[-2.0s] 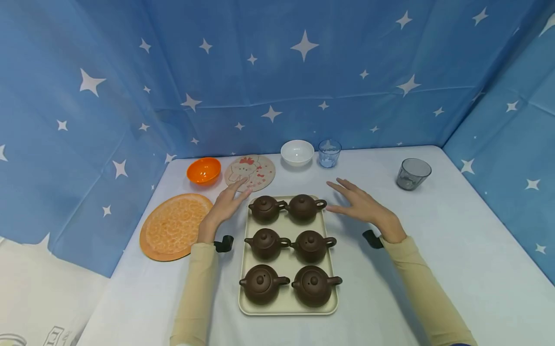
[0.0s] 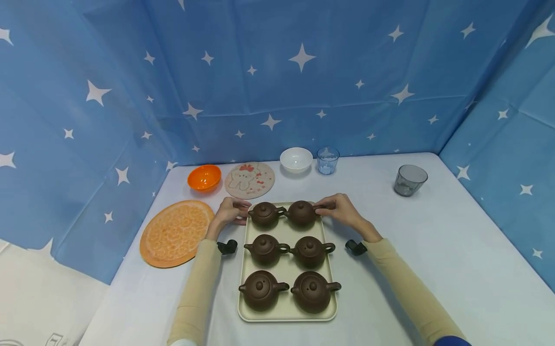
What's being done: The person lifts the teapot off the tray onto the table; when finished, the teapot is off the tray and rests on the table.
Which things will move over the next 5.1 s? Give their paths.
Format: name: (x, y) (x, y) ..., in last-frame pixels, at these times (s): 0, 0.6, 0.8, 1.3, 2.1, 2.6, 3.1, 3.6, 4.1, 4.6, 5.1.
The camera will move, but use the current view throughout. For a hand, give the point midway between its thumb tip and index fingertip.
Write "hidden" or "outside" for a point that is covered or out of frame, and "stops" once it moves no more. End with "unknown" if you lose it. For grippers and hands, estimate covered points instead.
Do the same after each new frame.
brown clay teapot: (301, 214) (302, 214) (303, 214) (321, 207) (376, 202) (389, 203) stops
right hand: (319, 210) (322, 211) (323, 210) (342, 203) (400, 200) (413, 202) (412, 205) (412, 205) (414, 205) (409, 189) (343, 186)

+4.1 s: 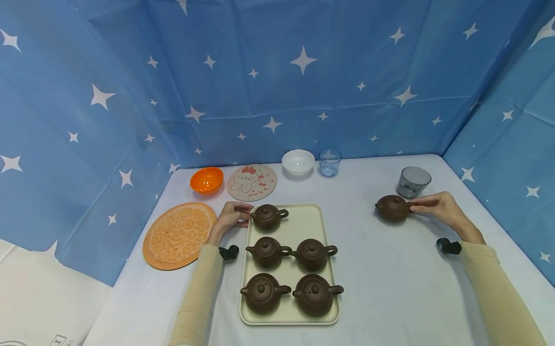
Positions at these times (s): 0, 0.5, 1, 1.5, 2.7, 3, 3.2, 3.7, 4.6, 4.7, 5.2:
brown clay teapot: (267, 217) (267, 217) (267, 217) (267, 217) (267, 217) (267, 218) (267, 218) (277, 213) (331, 197) (333, 196) (336, 203)
right hand: (417, 207) (412, 191) (345, 188) (305, 201) (283, 214) (283, 214) (284, 214) (294, 208) (350, 192) (353, 193) (355, 199)

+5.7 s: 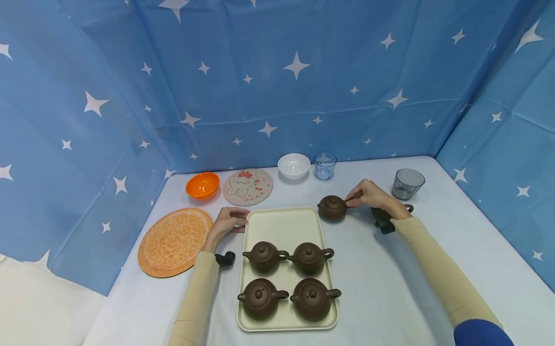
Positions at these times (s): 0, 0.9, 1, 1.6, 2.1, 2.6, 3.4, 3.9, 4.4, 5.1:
brown clay teapot: (308, 258) (308, 258) (308, 258) (308, 258) (308, 258) (308, 257) (323, 249) (361, 236) (391, 237) (404, 239)
right hand: (351, 203) (347, 202) (344, 210) (332, 249) (327, 255) (327, 255) (344, 245) (384, 234) (414, 235) (427, 236)

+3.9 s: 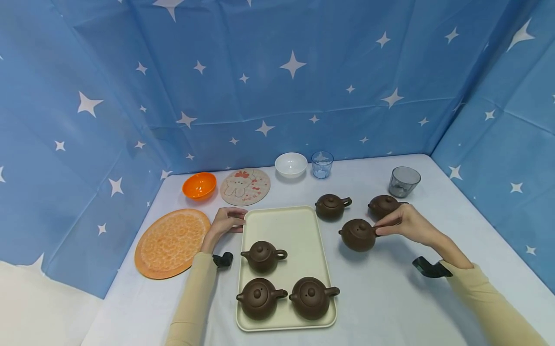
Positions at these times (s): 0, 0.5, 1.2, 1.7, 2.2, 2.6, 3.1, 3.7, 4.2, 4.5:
brown clay teapot: (358, 235) (388, 235) (401, 236) stops
right hand: (381, 232) (411, 232) (423, 233) (423, 235) (423, 234) (415, 223) (366, 218) (306, 241) (286, 251) (282, 258)

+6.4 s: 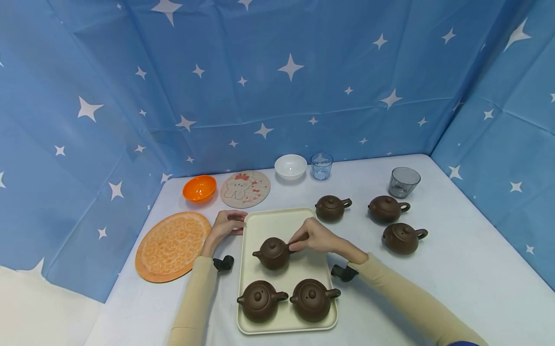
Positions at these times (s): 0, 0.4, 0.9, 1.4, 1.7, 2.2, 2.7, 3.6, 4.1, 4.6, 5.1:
brown clay teapot: (274, 253) (297, 238) (325, 232) (339, 232) (339, 234) stops
right hand: (292, 249) (316, 235) (346, 228) (360, 229) (360, 230) (359, 233) (360, 234) (357, 228) (343, 269) (339, 293) (333, 297)

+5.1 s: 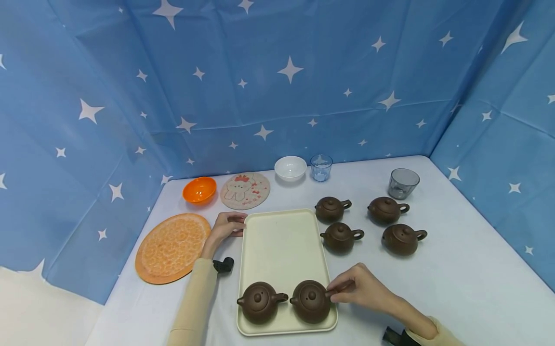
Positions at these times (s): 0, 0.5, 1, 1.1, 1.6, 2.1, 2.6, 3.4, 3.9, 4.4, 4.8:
brown clay teapot: (310, 301) (311, 301) (317, 296) (324, 290) (368, 279) (407, 278) (418, 279) stops
right hand: (333, 298) (335, 298) (341, 290) (348, 285) (395, 274) (434, 272) (447, 273) (449, 275) (431, 250) (358, 259) (313, 279)

